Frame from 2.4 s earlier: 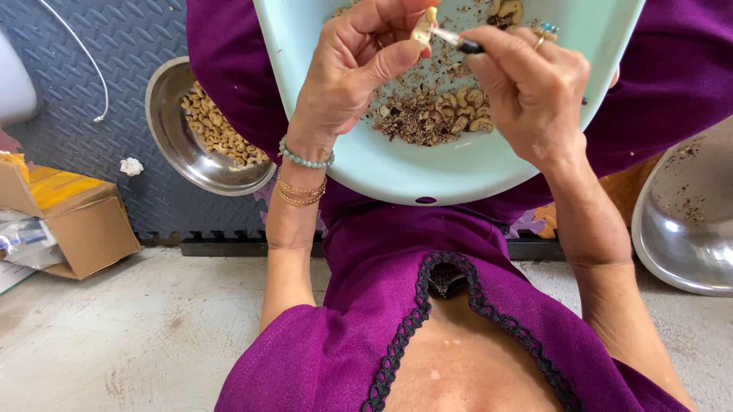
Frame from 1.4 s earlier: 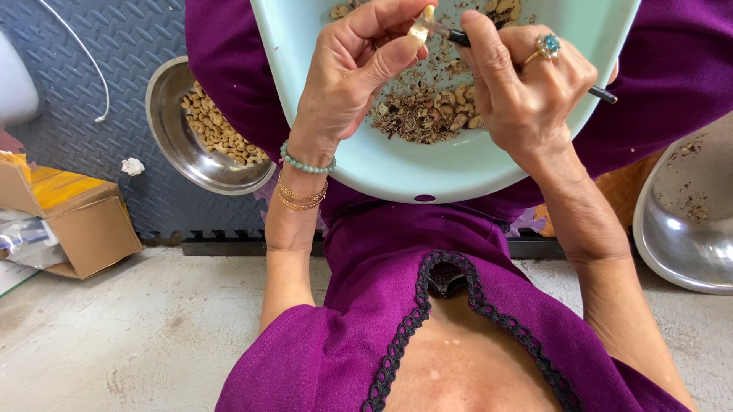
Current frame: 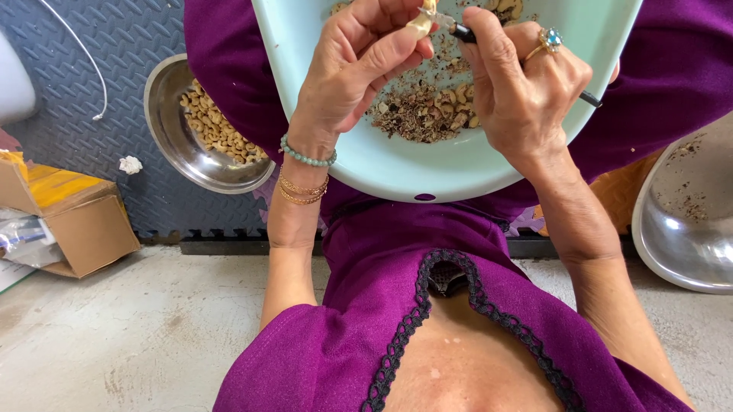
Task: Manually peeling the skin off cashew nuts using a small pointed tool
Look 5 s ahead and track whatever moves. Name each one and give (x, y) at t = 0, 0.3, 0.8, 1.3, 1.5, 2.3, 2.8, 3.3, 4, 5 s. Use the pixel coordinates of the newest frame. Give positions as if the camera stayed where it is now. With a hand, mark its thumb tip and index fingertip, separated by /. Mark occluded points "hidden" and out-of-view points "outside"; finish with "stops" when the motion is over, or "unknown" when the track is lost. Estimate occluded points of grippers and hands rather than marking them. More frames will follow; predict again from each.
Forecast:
small black-handled knife: (464, 33) (459, 26) (462, 34) (470, 9) (472, 13) (480, 28) (488, 57) (491, 57) (466, 46) (455, 54)
cashew nut: (424, 18) (423, 15) (423, 17) (444, 47) (437, 33) (448, 38) (452, 37) (439, 24) (438, 19) (419, 14)
left hand: (413, 36)/(423, 13) (410, 26)/(426, 1) (406, 22)/(420, 5) (429, 57)/(445, 36) (419, 45)/(435, 20) (428, 42)/(443, 12) (441, 60)/(447, 16) (439, 56)/(429, 9) (434, 49)/(423, 6) (419, 40)/outside
right hand: (469, 37)/(475, 9) (466, 35)/(470, 2) (467, 39)/(465, 18) (476, 20)/outside (485, 4)/(486, 45) (436, 33)/(452, 27) (454, 38)/(472, 31) (452, 62)/(459, 19) (469, 56)/(452, 30) (460, 61)/(447, 40)

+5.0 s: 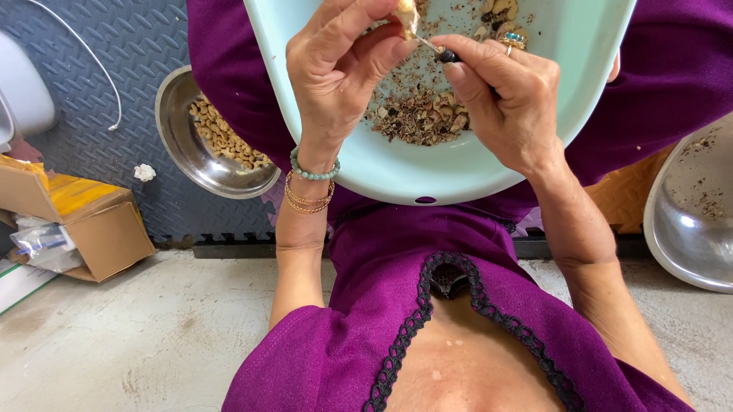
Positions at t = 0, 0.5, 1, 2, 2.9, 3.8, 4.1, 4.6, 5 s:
small black-handled knife: (447, 55) (444, 53) (449, 42) (446, 47) (446, 34) (438, 40) (453, 34) (448, 45) (445, 45)
left hand: (408, 43)/(389, 2) (405, 44)/(389, 5) (400, 44)/(378, 1) (405, 42)/(389, 3) (394, 42)/outside (394, 35)/outside (390, 37)/outside (399, 39)/outside (397, 41)/outside
right hand: (452, 61)/(438, 41) (448, 58)/(444, 33) (448, 48)/(451, 19) (450, 50)/(445, 27) (447, 45)/(434, 23) (442, 45)/(441, 15) (454, 40)/(449, 16) (452, 50)/(445, 27) (452, 50)/(443, 28)

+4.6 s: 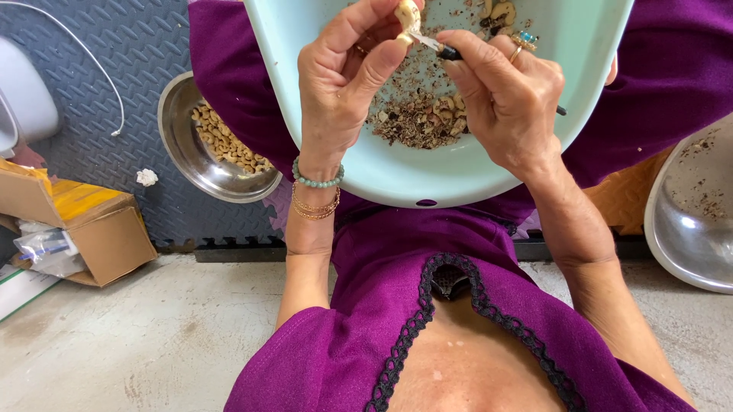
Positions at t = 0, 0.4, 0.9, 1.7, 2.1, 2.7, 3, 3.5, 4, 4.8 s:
small black-handled knife: (449, 53) (446, 53) (442, 52) (460, 36) (447, 44) (444, 39) (455, 6) (442, 47) (465, 25) (478, 77)
cashew nut: (408, 22) (406, 26) (404, 29) (402, 24) (400, 21) (400, 13) (415, 29) (404, 18) (414, 34) (436, 65)
left hand: (401, 48)/outside (400, 50)/(399, 6) (395, 50)/(397, 4) (386, 42)/(398, 3) (390, 37)/(405, 8) (401, 31)/(404, 11) (415, 46)/(417, 19) (398, 34)/(407, 14) (411, 52)/(411, 20) (438, 84)/(425, 63)
right hand: (453, 58)/(446, 35) (453, 57)/(444, 36) (451, 54)/(441, 35) (462, 47)/(451, 24) (450, 48)/(445, 25) (446, 42)/(449, 16) (457, 12)/outside (443, 53)/(446, 26) (468, 36)/(462, 10) (479, 87)/(478, 61)

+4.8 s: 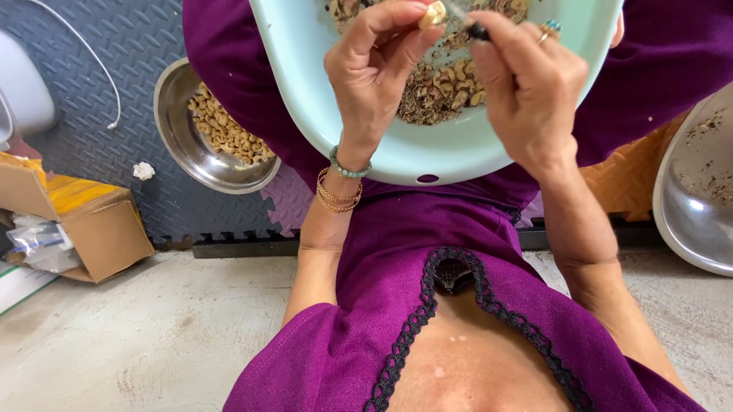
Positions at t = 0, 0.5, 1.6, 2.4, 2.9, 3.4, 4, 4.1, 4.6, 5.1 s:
small black-handled knife: (478, 32) (460, 52) (589, 48) outside outside outside (545, 54) (543, 55) outside outside
cashew nut: (433, 15) (425, 27) hidden hidden hidden hidden hidden hidden hidden hidden
cashew nut: hidden hidden hidden hidden outside (498, 6) outside outside outside (466, 4)
left hand: (435, 36)/(421, 13) (425, 42)/(413, 30) (182, 13)/outside outside outside (472, 4)/outside (470, 44)/(463, 41) (457, 35)/(472, 25) (474, 0)/outside (460, 1)/outside
right hand: (478, 42)/(477, 15) (463, 58)/(464, 32) outside/(591, 26) outside outside outside outside outside (474, 4)/(488, 5) outside/(485, 0)

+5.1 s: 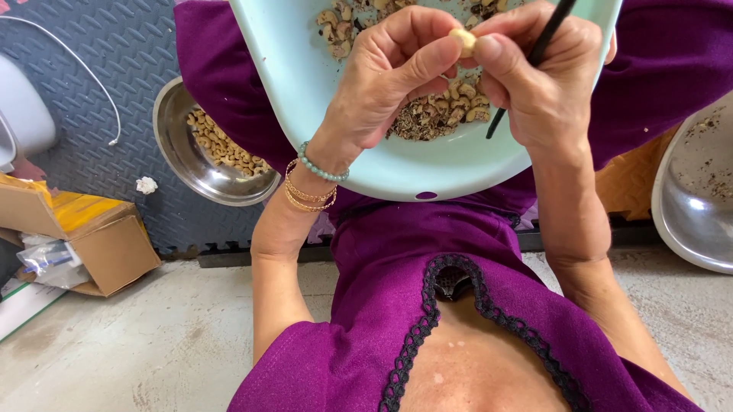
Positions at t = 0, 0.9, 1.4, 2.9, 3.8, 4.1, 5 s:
small black-handled knife: (550, 30) (449, 59) (441, 65) (438, 78) (447, 44) (448, 59) (605, 52)
cashew nut: (463, 42) (413, 26) (403, 38) (403, 51) (400, 66) (378, 65) hidden
left hand: (456, 44)/(454, 37) (413, 50)/(411, 22) (404, 61)/(406, 38) (402, 71)/(401, 44) (400, 83)/(404, 61) (370, 70)/(393, 59) (214, 88)/(210, 71)
right hand: (481, 37)/(482, 35) (452, 70)/(450, 41) (445, 73)/(441, 52) (443, 86)/(439, 65) (452, 51)/(442, 45) (454, 71)/(434, 63) (631, 12)/(589, 21)

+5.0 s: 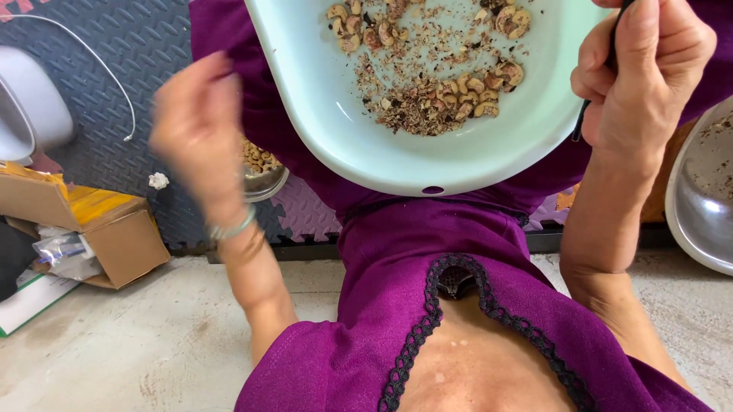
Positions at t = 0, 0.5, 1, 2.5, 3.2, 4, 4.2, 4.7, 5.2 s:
small black-handled knife: (616, 40) (626, 16) outside (506, 14) (485, 71) (484, 65) (491, 67) (483, 72) (479, 66)
cashew nut: hidden hidden outside (459, 34) (449, 41) (445, 51) (440, 45) stops
right hand: outside/(600, 10) outside/(594, 8) (553, 8)/outside (472, 24)/(486, 4) (487, 74)/(481, 59) (482, 77)/(481, 44) (492, 76)/(486, 50) (485, 77)/(484, 51) (481, 73)/(479, 49)

